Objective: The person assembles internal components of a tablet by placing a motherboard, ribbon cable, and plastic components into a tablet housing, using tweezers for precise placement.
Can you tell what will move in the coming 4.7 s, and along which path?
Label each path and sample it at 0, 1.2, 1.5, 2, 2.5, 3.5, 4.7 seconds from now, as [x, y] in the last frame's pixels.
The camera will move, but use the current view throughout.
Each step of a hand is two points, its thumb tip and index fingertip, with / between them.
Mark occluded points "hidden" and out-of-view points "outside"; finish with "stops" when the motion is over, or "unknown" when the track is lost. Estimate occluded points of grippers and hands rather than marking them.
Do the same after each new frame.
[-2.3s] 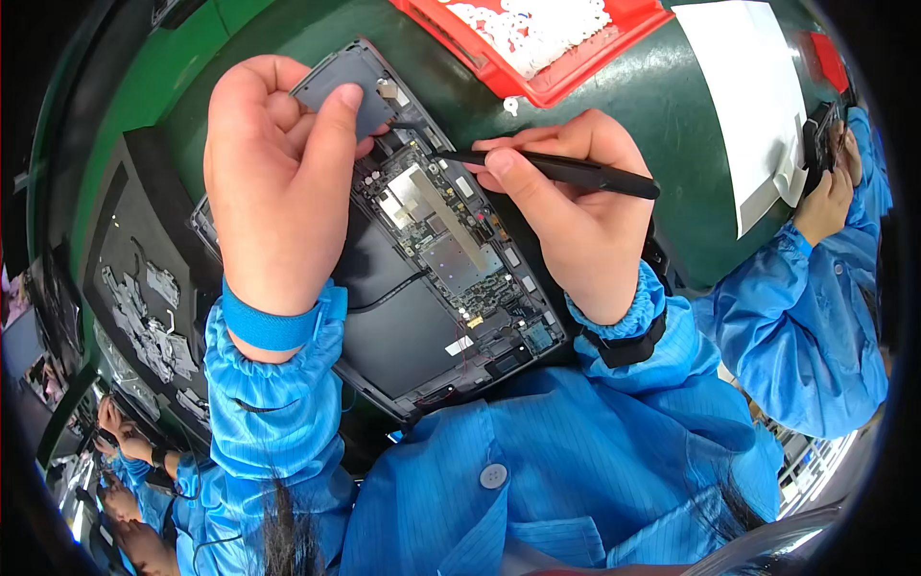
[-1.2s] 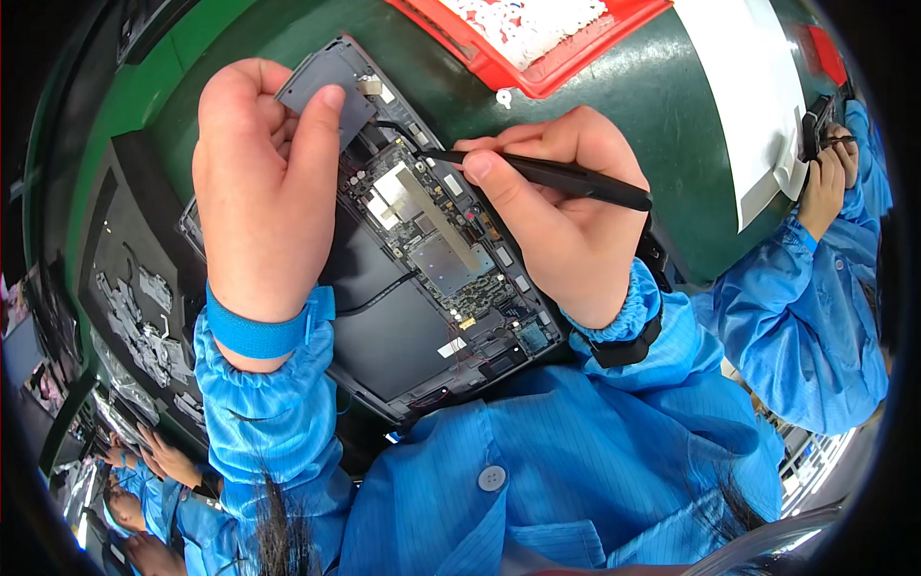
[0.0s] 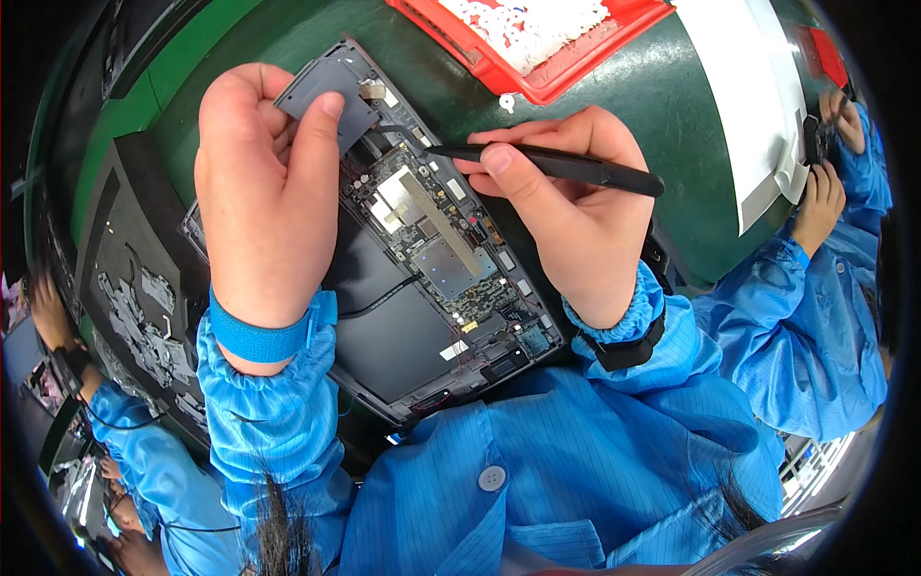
black tweezers: [554, 164] [571, 154] [577, 129] [567, 155] [567, 195] [535, 202] [569, 219]
gray plastic plate with ribbon cable: [327, 101] [333, 68] [342, 36] [342, 31] [347, 44] [345, 65] [373, 38]
left hand: [323, 94]/[293, 89] [331, 67]/[297, 45] [331, 37]/[304, 5] [343, 32]/[309, 8] [345, 44]/[310, 15] [342, 66]/[315, 44] [405, 110]/outside
right hand: [482, 154]/[519, 148] [494, 145]/[534, 131] [498, 118]/[534, 114] [484, 132]/[539, 146] [490, 166]/[551, 171] [465, 183]/[515, 179] [493, 190]/[555, 193]

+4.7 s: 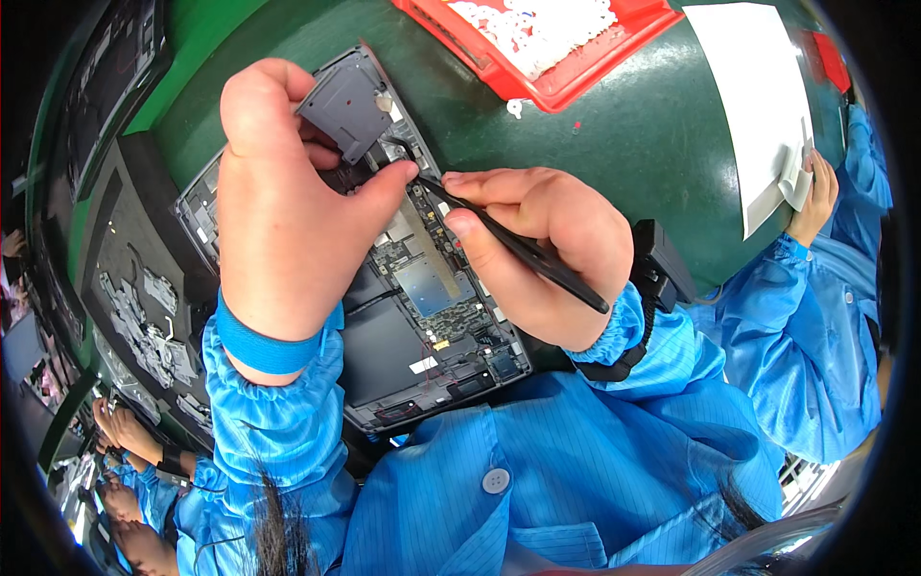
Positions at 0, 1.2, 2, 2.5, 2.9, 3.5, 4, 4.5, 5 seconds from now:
black tweezers: [515, 242] [537, 291] [585, 279] [593, 278] [544, 272] [577, 274] [567, 297] [484, 281] [487, 29]
open tablet housing with motherboard: [371, 271] [363, 290] outside outside stops
open tablet housing with motherboard: [112, 84] [112, 84] [112, 84] [172, 111] [132, 114] [313, 200] [319, 280] stops
gray plastic plate with ribbon cable: [345, 108] [324, 133] hidden hidden hidden hidden hidden hidden hidden
left hand: [383, 159]/[307, 79] [339, 166]/[299, 119] outside [158, 131]/[161, 145] [91, 128]/[93, 140] [222, 58]/[213, 73] [410, 256]/[418, 245] [418, 268]/[419, 267] [426, 268]/[429, 264]
right hand: [453, 222]/[497, 223] [498, 272]/[489, 258] [557, 263]/[557, 239] [565, 257]/[567, 227] [515, 262]/[507, 232] [573, 255]/[557, 229] [519, 273]/[525, 273] [443, 275]/[451, 269] [529, 20]/[525, 13]

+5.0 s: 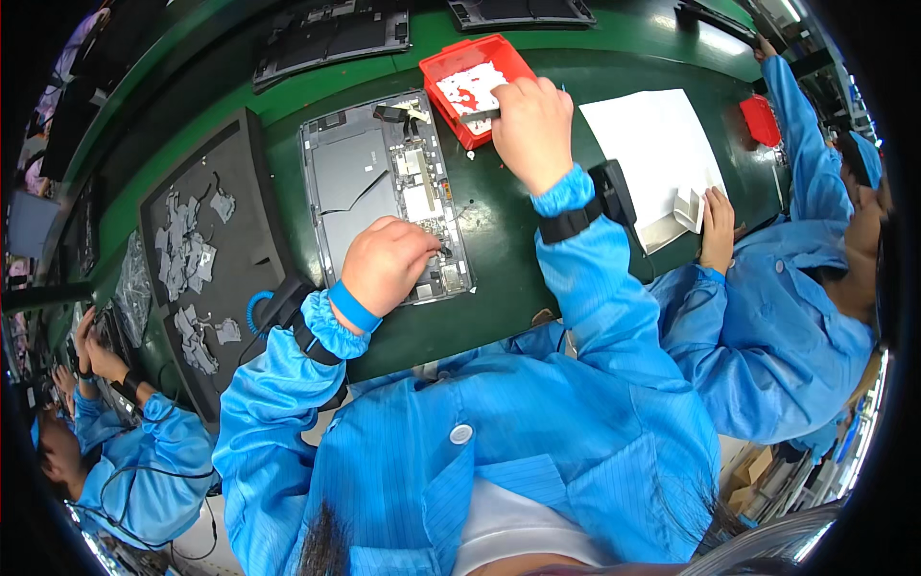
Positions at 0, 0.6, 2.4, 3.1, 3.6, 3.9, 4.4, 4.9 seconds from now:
black tweezers: [484, 115] [502, 253] [507, 262] [534, 255] [499, 287] [497, 287] [495, 293] [507, 285]
gray plastic plate with ribbon cable: hidden hidden hidden hidden [210, 203] [190, 194] [314, 116] [371, 100]
left hand: [427, 253]/[432, 244] [423, 250]/[427, 244] [442, 294]/[447, 283] [271, 195]/[267, 180] [201, 207]/[195, 201] [180, 188]/[179, 175] [304, 115]/[307, 93] [371, 99]/[366, 76]
right hand: [505, 112]/[503, 107] [472, 260]/[478, 244] [478, 262]/[491, 252] [504, 256]/[520, 244] [473, 282]/[487, 273] [474, 281]/[485, 274] [473, 283]/[486, 280] [474, 283]/[490, 274]

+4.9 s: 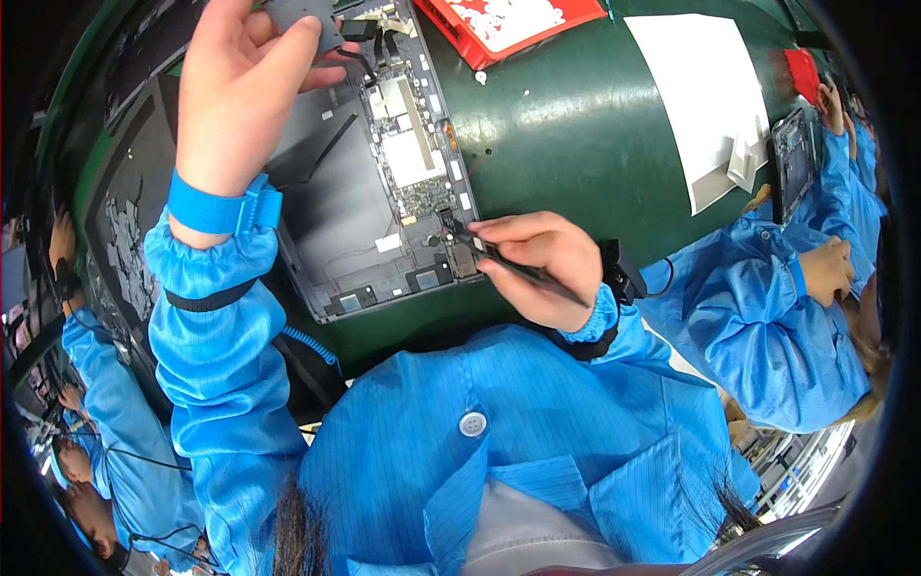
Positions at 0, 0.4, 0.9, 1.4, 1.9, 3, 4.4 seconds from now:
black tweezers: [527, 271] [499, 124] [469, 134] [501, 94] [509, 102] [502, 135] [482, 137]
gray plastic plate with ribbon cable: [305, 22] [344, 28] [340, 30] [344, 30] [361, 35] [368, 29] [379, 33]
left hand: [304, 21]/outside [354, 33]/[343, 7] [347, 39]/[334, 8] [351, 39]/[340, 9] [367, 44]/[359, 11] [371, 43]/[357, 15] [400, 77]/[364, 8]
right hand: [482, 265]/[504, 257] [450, 120]/[476, 97] [433, 121]/[456, 100] [462, 98]/[490, 86] [460, 93]/[488, 95] [450, 115]/[481, 110] [441, 113]/[474, 113]

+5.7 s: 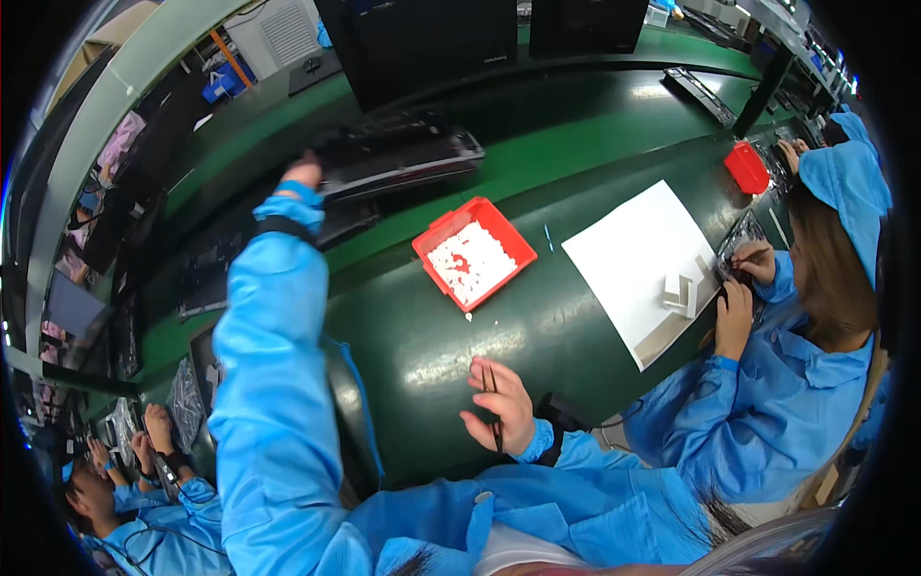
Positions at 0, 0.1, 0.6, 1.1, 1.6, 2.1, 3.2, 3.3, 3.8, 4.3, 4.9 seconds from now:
black tweezers: [492, 403] [487, 404] [501, 399] [502, 394] [514, 396] [502, 412] [463, 421] [462, 417] [486, 246] [483, 405] [484, 412]
open tablet housing with motherboard: [396, 156] [422, 160] [421, 181] stops
open tablet housing with motherboard: [334, 223] [334, 223] [308, 228] [316, 208] [377, 344] [402, 382] [381, 372] stops
left hand: [313, 170]/[312, 171] [344, 164]/[341, 163] [269, 229]/[250, 238] [234, 232]/[226, 218] [332, 245]/[326, 275] [365, 280]/[359, 291] [431, 406]/[430, 399] [430, 406]/[430, 398] [435, 413]/[434, 405] [426, 412]/[427, 405] [431, 422]/[432, 415]
right hand: [462, 414]/[474, 397] [462, 413]/[471, 396] [477, 403]/[482, 387] [481, 385]/[480, 369] [499, 383]/[495, 368] [495, 404]/[483, 392] [446, 408]/[447, 403] [450, 399]/[450, 398] [488, 250]/[490, 241] [464, 413]/[467, 399] [461, 418]/[468, 409]

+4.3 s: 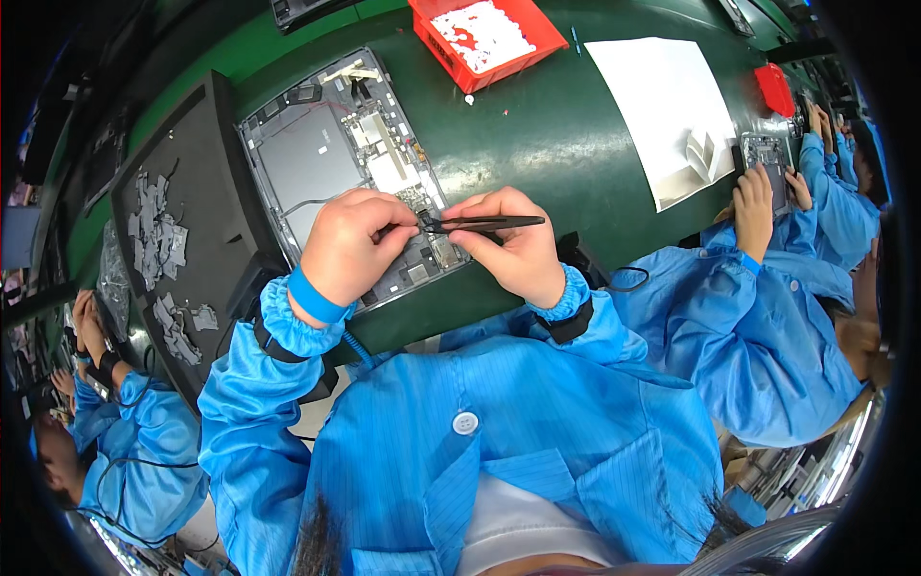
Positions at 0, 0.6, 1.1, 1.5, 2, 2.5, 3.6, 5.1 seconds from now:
black tweezers: [486, 223] [487, 233] [487, 246] [481, 254] [497, 250] [483, 261] [480, 259] [519, 241]
left hand: [405, 231]/[407, 220] [411, 244]/[414, 233] [421, 277]/[424, 254] [422, 282]/[427, 260] [424, 278]/[424, 266] [425, 280]/[428, 270] [422, 281]/[422, 271] [345, 241]/[360, 217]
right hand: [459, 233]/[465, 212] [454, 240]/[466, 227] [453, 247]/[465, 233] [450, 252]/[460, 239] [465, 256]/[482, 240] [454, 259]/[461, 244] [450, 257]/[460, 242] [484, 247]/[502, 226]

